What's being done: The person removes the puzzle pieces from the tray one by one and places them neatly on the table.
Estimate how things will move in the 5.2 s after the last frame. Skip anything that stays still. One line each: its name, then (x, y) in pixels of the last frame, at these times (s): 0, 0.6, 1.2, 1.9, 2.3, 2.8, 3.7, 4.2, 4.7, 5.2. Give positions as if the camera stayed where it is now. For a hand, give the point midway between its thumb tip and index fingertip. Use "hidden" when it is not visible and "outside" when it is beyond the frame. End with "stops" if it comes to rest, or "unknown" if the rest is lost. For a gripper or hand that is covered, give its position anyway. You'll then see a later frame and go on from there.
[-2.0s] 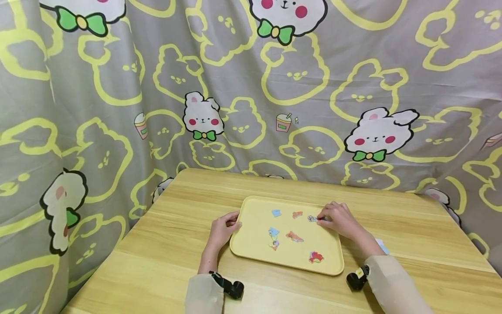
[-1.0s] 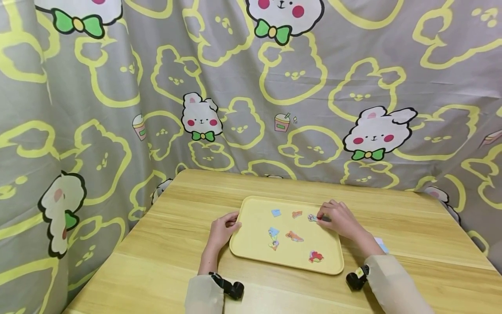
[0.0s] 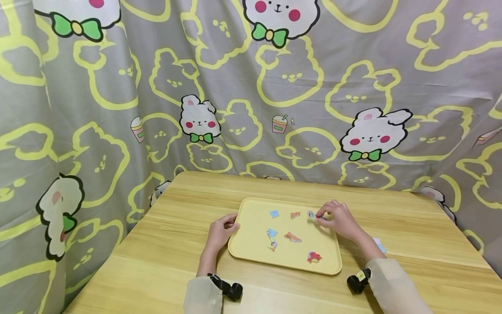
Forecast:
long blue puzzle piece with cartoon figure: (314, 216) (316, 212) (318, 213) (324, 213) (329, 215) (337, 218) (347, 221) (354, 223) (362, 226) (370, 230)
right hand: (318, 221) (319, 218) (320, 219) (327, 220) (331, 221) (339, 223) (351, 226) (359, 229) (366, 232) (376, 236)

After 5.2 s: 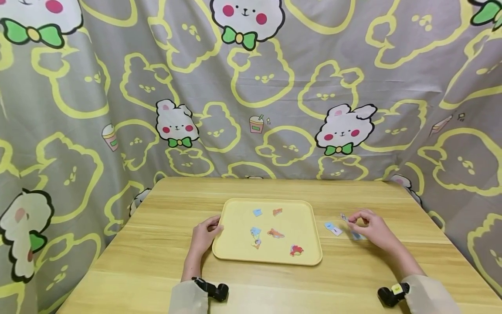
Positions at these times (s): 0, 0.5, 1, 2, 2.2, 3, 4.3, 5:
long blue puzzle piece with cartoon figure: (346, 220) (353, 222) (361, 223) (368, 226) stops
right hand: (351, 225) (358, 227) (366, 229) (374, 232) stops

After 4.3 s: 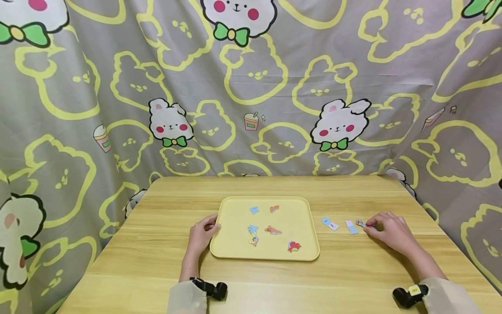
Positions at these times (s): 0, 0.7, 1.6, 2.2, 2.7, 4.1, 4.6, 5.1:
right hand: (368, 229) (368, 229) (362, 228) (347, 227) (334, 229) (307, 239) (301, 242) (296, 244)

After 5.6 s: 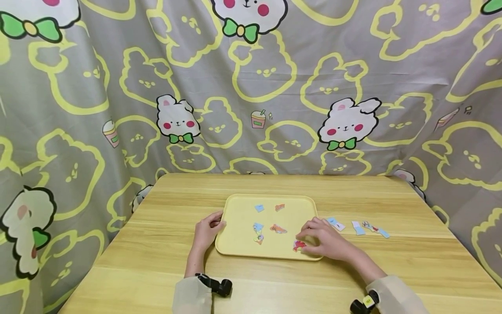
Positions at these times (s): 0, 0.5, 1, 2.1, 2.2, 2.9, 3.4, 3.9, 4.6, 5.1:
red puzzle piece: (300, 245) (299, 245) (300, 246) (299, 246) (299, 246) (300, 246) (300, 241) (300, 237) (305, 235) (314, 234)
right hand: (299, 248) (299, 249) (299, 249) (300, 250) (300, 250) (300, 250) (299, 245) (300, 241) (306, 239) (314, 238)

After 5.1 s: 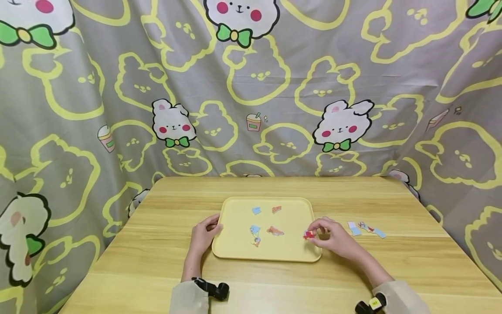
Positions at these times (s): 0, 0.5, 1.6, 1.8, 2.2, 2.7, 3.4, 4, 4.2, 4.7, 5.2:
red puzzle piece: (310, 235) (322, 233) (349, 231) (354, 231) (363, 230) (371, 230) (381, 228) (389, 227) (391, 228) stops
right hand: (310, 239) (322, 237) (350, 234) (355, 234) (362, 233) (371, 233) (382, 232) (391, 231) (394, 231) (396, 233) (395, 236)

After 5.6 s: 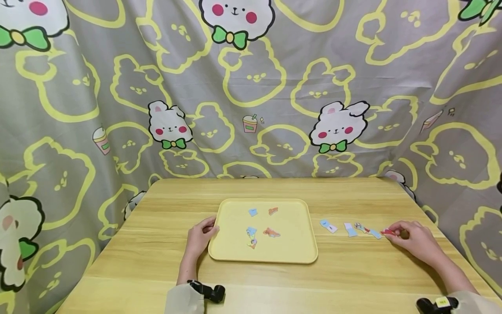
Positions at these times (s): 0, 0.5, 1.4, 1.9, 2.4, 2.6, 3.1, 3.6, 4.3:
right hand: (390, 237) (390, 237) (390, 236) (390, 235) (385, 230) (382, 229) (366, 228) (350, 229) (326, 227)

